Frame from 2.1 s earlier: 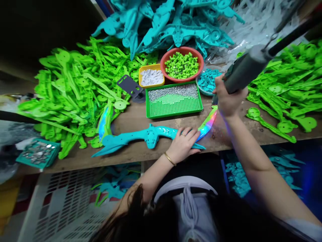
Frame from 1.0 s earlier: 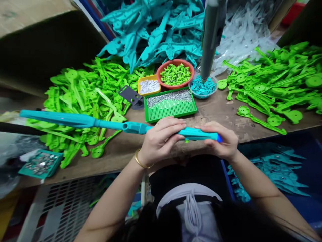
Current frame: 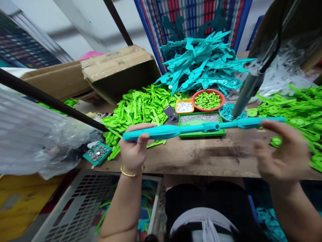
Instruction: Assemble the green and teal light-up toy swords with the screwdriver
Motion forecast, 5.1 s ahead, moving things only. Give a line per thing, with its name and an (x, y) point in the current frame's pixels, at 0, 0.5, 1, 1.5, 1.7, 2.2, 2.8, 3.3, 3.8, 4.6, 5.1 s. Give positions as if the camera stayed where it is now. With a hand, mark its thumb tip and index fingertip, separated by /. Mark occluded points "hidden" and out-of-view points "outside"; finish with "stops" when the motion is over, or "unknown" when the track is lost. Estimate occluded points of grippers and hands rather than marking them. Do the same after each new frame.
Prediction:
assembled teal and green light-up toy: (212, 126) (224, 139) (216, 135) (213, 143) (216, 147) (209, 139) (180, 152) (164, 174) (139, 177) (140, 164) (140, 174)
left hand: (146, 135)/(150, 129) (164, 160)/(164, 148) (165, 165)/(165, 165) (158, 166)/(163, 159) (161, 147)/(157, 136) (141, 144)/(155, 138) (133, 175)/(132, 179) (176, 150)/(180, 150) (176, 159)/(168, 168) (180, 163)/(178, 148) (188, 172)/(186, 162)
right hand: (252, 142)/(271, 118) (173, 160)/(168, 151) (168, 163)/(160, 147) (178, 168)/(172, 151) (183, 170)/(179, 158) (178, 161)/(176, 146) (215, 139)/(221, 128) (204, 155)/(203, 144) (199, 167)/(191, 158) (201, 159)/(195, 151) (201, 175)/(195, 158)

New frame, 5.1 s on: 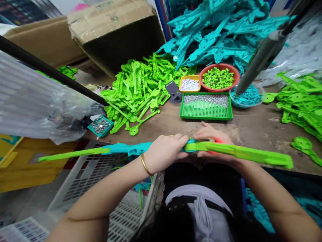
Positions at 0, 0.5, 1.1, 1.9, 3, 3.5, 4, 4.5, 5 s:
assembled teal and green light-up toy: (135, 149) (128, 146) (138, 142) (178, 127) (204, 132) (234, 136) (241, 138) (235, 137) (245, 138)
left hand: (186, 153)/(184, 144) (185, 152)/(181, 144) (188, 150)/(183, 143) (240, 147)/(233, 140) (143, 130)/(132, 134) (164, 139)/(156, 134) (176, 147)/(171, 142) (166, 148)/(163, 144) (170, 147)/(169, 138)
right hand: (198, 158)/(195, 140) (202, 149)/(201, 141) (213, 144)/(213, 142) (244, 149)/(247, 140) unknown

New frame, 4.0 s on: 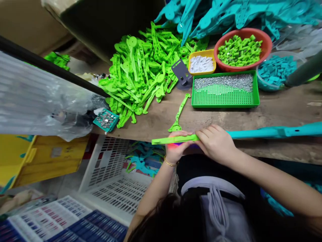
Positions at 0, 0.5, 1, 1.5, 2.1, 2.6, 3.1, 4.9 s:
assembled teal and green light-up toy: (284, 132) (280, 131) (287, 130) (286, 127) (291, 143) (195, 149) (139, 149) (117, 183)
left hand: (194, 141)/(187, 136) (183, 145)/(178, 139) (183, 140)/(182, 131) (193, 155)/(189, 156) (242, 145)/(242, 136) (197, 155)/(194, 144) (141, 151)/(128, 142) (109, 189)/(99, 189)
right hand: (196, 140)/(199, 137) (183, 140)/(187, 143) (214, 141)/(215, 124) (230, 136)/(232, 128) outside/(316, 130) (226, 142)/(224, 139) (215, 69)/(213, 69) (123, 171)/(111, 160)

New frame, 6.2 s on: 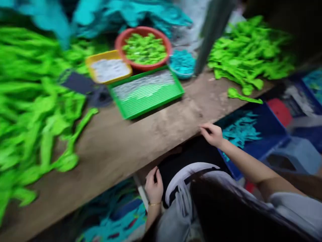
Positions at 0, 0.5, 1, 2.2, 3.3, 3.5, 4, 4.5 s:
teal toy half shell: hidden hidden hidden (208, 139) (197, 150) (186, 142) (173, 124) (171, 124)
green plastic arm piece: (243, 97) (243, 97) (243, 97) (211, 103) hidden hidden hidden hidden
thin red wire with LEDs: hidden hidden hidden hidden (187, 148) (190, 130) (167, 119) (165, 119)
left hand: (158, 172)/(158, 169) (185, 155)/(184, 154) (196, 151)/(194, 148) (189, 155)/(186, 149) (170, 180)/(170, 165) (160, 169)/(158, 158) (139, 135)/(137, 132) (135, 145)/(134, 147)
right hand: (200, 128)/(200, 127) (227, 122)/(228, 123) (226, 121)/(227, 122) (215, 108)/(219, 106) (211, 125)/(209, 126) (207, 104)/(201, 107) (197, 100)/(193, 96) (196, 103)/(195, 99)

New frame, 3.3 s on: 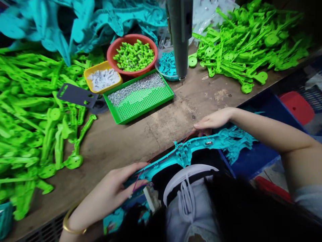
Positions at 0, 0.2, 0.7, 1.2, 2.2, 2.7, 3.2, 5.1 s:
teal toy half shell: (182, 154) (173, 146) (158, 128) (158, 128) (159, 131) (160, 127) (162, 121) (169, 119)
thin red wire with LEDs: (169, 153) (169, 136) (151, 124) (150, 124) (154, 126) (152, 123) (144, 122) (174, 92)
left hand: (147, 185)/(152, 170) (141, 174)/(144, 162) (125, 140)/(126, 136) (124, 149)/(124, 151) (121, 149)/(123, 150) (117, 148)/(115, 148) (115, 138)/(111, 137) (146, 86)/(148, 85)
right hand: (194, 130)/(194, 130) (184, 109)/(183, 110) (176, 105)/(175, 100) (177, 107)/(179, 102) (182, 108)/(182, 103) (181, 104)/(184, 102) (152, 131)/(146, 122) unknown

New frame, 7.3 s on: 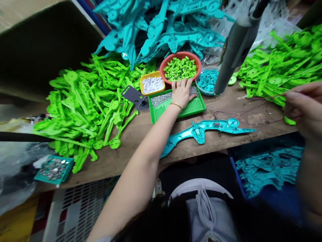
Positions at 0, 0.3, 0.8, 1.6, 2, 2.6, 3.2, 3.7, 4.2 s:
teal toy half shell: (198, 132) (198, 132) (199, 131) (199, 131) (199, 131) (198, 133) (196, 133) (192, 135) (194, 138)
left hand: (198, 97)/(191, 79) (191, 97)/(191, 80) (193, 131)/(193, 129) (195, 138)/(194, 135) (196, 138)/(194, 136) (194, 139)/(193, 137) (189, 138)/(188, 138) (176, 134)/(176, 135) (174, 134)/(174, 136)

